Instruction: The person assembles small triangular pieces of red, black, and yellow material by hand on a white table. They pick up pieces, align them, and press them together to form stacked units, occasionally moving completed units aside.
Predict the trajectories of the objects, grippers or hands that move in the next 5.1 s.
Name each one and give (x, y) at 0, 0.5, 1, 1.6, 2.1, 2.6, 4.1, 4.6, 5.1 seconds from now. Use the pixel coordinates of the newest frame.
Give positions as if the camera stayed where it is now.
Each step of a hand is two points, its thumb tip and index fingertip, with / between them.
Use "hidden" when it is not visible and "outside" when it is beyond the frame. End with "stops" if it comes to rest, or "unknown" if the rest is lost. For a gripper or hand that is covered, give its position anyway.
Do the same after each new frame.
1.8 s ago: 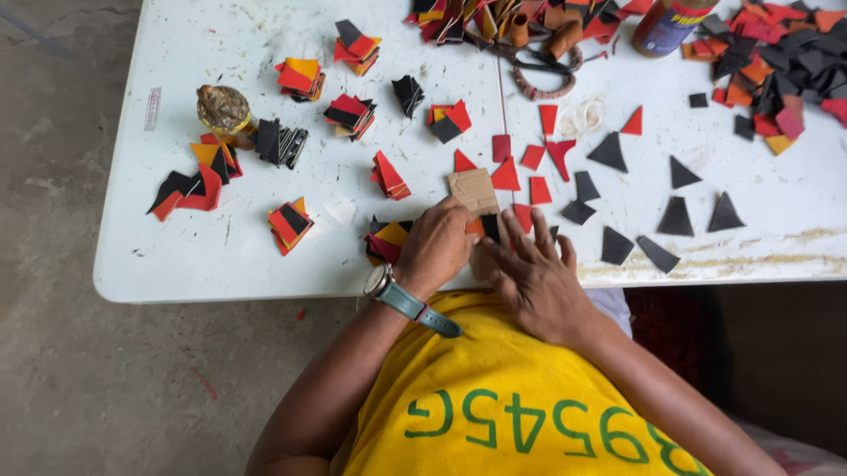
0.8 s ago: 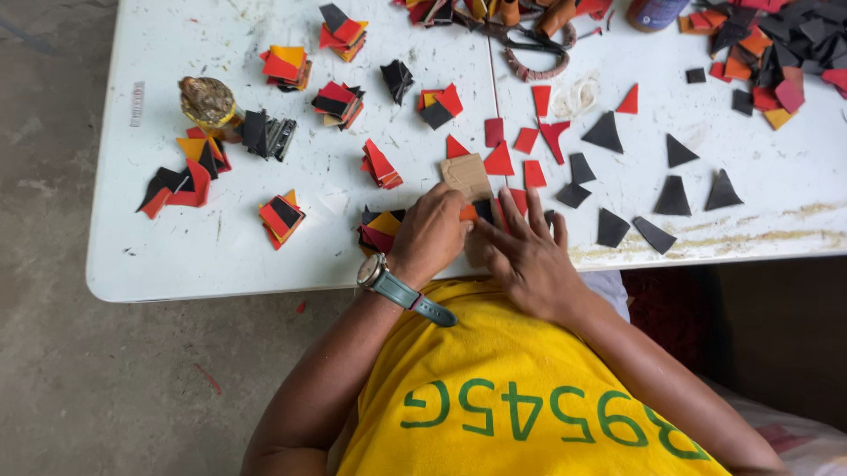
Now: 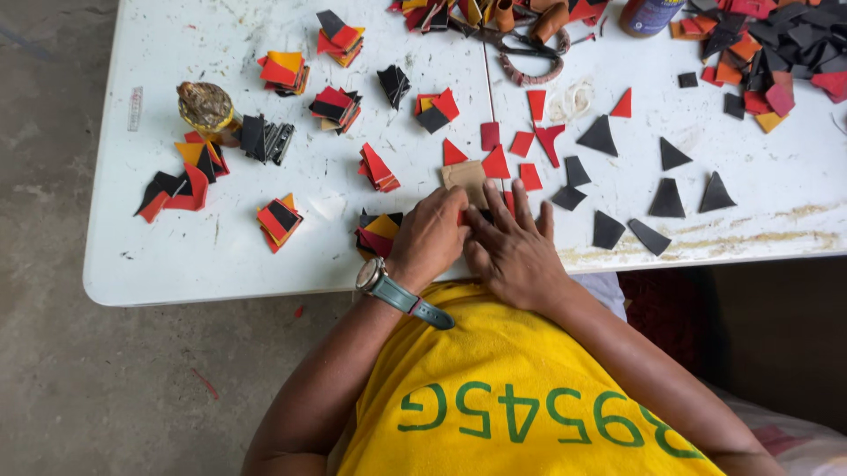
red, orange and black leather patch: (478, 216) (459, 224) (467, 220) (466, 198) (458, 194) (455, 197) (464, 179) (469, 218) (462, 213)
left hand: (469, 229)/(461, 206) (455, 227)/(450, 200) (460, 229)/(456, 197) (450, 211)/(453, 189) (446, 207)/(451, 184) (443, 196)/(448, 180) (445, 192)/(445, 173) (461, 212)/(462, 188) (461, 212)/(458, 201)
right hand: (480, 258)/(473, 215) (503, 250)/(498, 235) (491, 244)/(496, 189) (481, 218)/(475, 205) (476, 195)/(469, 188) (460, 206)/(450, 192) (448, 223)/(444, 182) (486, 256)/(484, 219) (494, 234)/(507, 192)

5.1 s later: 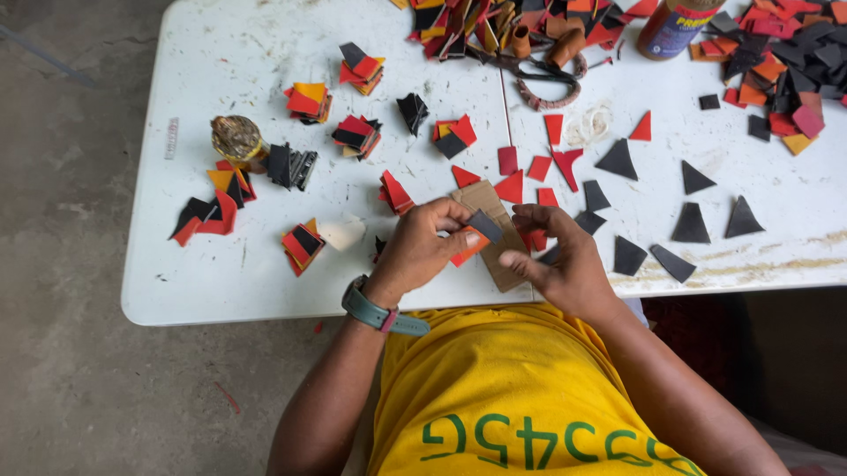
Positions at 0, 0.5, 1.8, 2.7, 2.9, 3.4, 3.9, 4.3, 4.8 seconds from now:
red, orange and black leather patch: (474, 238) (286, 181) (224, 207) stops
yellow and crimson leather patch: (380, 255) (380, 255) (394, 264) (434, 229) (459, 218) (474, 227) (488, 219) (478, 222) (473, 232)
brown cardboard strip: (494, 237) (494, 237) (494, 237) (494, 237) (494, 237) (494, 237) (494, 237) (482, 209) (474, 226)
left hand: (473, 238)/(470, 226) (270, 182)/(269, 171) (402, 268)/(389, 249) (426, 225)/(425, 206) (447, 212)/(446, 204) (465, 220)/(454, 214) (471, 211)/(464, 204) (462, 213)/(459, 205) (457, 223)/(451, 217)
right hand: (507, 260)/(518, 217) (533, 242)/(531, 218) (451, 282)/(442, 257) (429, 293)/(417, 256) (434, 300)/(416, 260) (522, 334)/(512, 310) (535, 301)/(532, 268) (504, 302)/(494, 269) (505, 296)/(490, 269)

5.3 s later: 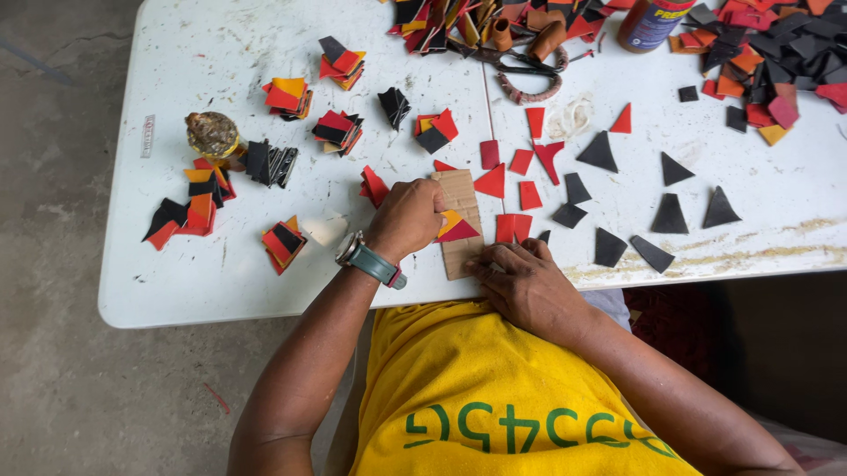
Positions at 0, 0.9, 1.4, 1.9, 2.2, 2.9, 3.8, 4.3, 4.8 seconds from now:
left hand: (443, 217)/(440, 208) (449, 218)/(444, 208) (450, 218)/(446, 207) (447, 217)/(441, 206) (447, 216)/(443, 206) (447, 219)/(443, 206) (446, 219)/(438, 210) (452, 219)/(445, 208) (455, 226)/(458, 213)
right hand: (484, 294)/(470, 267) (609, 296)/(602, 276) (769, 208)/(769, 195) (673, 242)/(672, 229) (646, 231)/(639, 219) (678, 155)/(670, 149) (492, 291)/(478, 275) (490, 292)/(468, 274) (641, 230)/(631, 214)

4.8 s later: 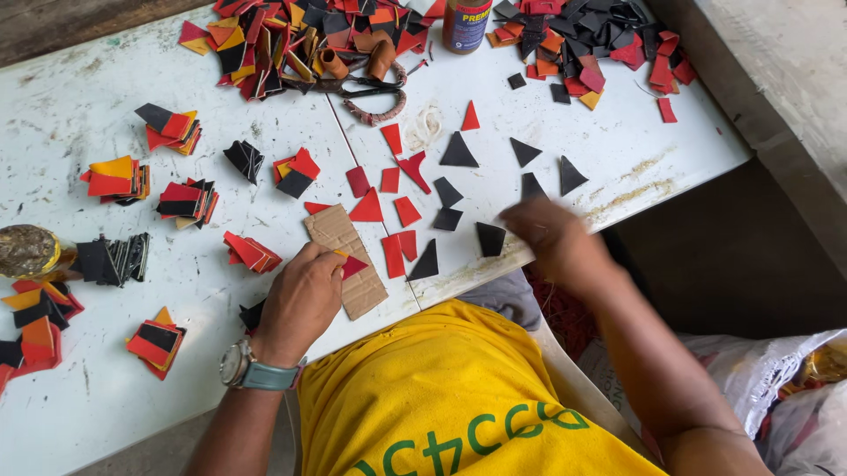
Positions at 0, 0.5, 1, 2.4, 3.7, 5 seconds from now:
black four-sided leather piece: (490, 239) (490, 239) (490, 239) (490, 239) (360, 256) (358, 258)
left hand: (341, 272)/(340, 257) (348, 275)/(344, 257) (345, 277)/(341, 257) (339, 275)/(336, 259) (331, 273)/(323, 250) (333, 278)/(323, 261)
right hand: (513, 226)/(501, 214) (599, 174)/(594, 163) (553, 189)/(556, 178) (508, 237)/(514, 217) (356, 246)/(359, 233) (399, 318)/(383, 304)

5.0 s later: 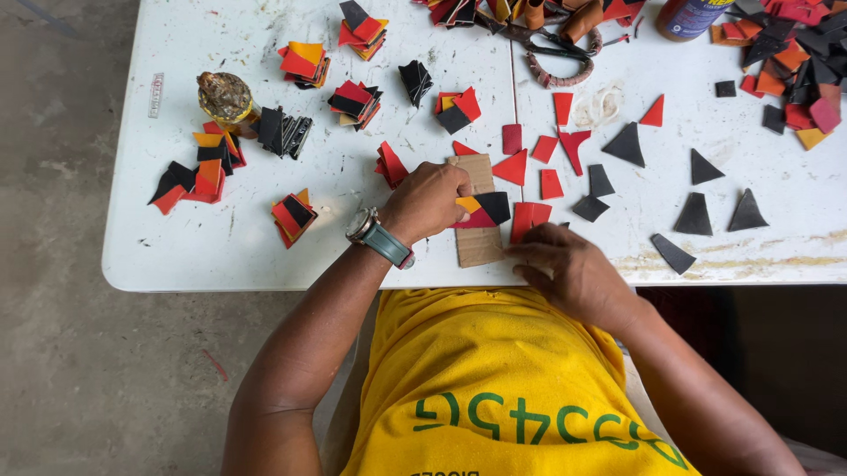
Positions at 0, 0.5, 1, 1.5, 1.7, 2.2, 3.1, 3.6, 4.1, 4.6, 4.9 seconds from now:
yellow and crimson leather patch: (472, 213) (473, 211) (477, 212) (481, 200) (482, 204) (484, 214) (483, 199) (486, 204) (483, 204) (492, 216) (492, 215)
black four-sided leather piece: (494, 206) (495, 206) (494, 204) (510, 209) (512, 210) (515, 221) (523, 208) (519, 210) (515, 211) (516, 228) (516, 227)
left hand: (467, 216)/(464, 196) (469, 215)/(466, 192) (467, 210)/(463, 198) (479, 189)/(482, 165) (494, 222)/(491, 170) (496, 235)/(504, 202) (498, 211)/(496, 184) (504, 217)/(498, 190) (502, 218)/(494, 190) (497, 208)/(505, 212) (500, 209)/(505, 209)
right hand: (521, 274)/(511, 255) (508, 287)/(496, 254) (531, 257)/(534, 221) (521, 217)/(527, 181) (525, 211)/(531, 180) (524, 231)/(513, 210) (530, 212)/(526, 197) (522, 213)/(519, 201) (517, 215)/(515, 205) stops

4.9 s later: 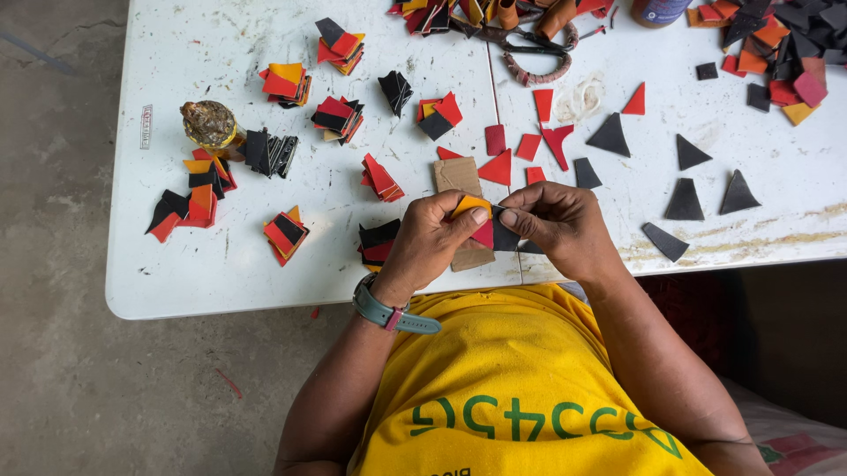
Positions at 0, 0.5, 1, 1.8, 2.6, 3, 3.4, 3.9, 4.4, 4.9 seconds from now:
yellow and crimson leather patch: (476, 221) (477, 222) (478, 211) (466, 210) (465, 219) (477, 226) (474, 224) (454, 218) (461, 215) (464, 221)
black four-sided leather piece: (504, 230) (505, 233) (513, 213) (504, 214) (500, 224) (503, 232) (503, 233) (477, 206) stops
left hand: (482, 215)/(489, 214) (486, 215)/(487, 217) (491, 208)/(495, 207) (484, 223)/(478, 202) (481, 226)/(478, 204) (482, 218)/(486, 219) (483, 218)/(482, 211) (453, 207)/(449, 197) stops
right hand: (505, 218)/(504, 213) (507, 219)/(504, 213) (507, 230)/(508, 200) (496, 237)/(501, 209) (500, 231)/(498, 233) (507, 221)/(500, 217) (503, 216)/(499, 217) (490, 265)/(488, 228) (480, 296)/(469, 262) (479, 293)/(483, 267)

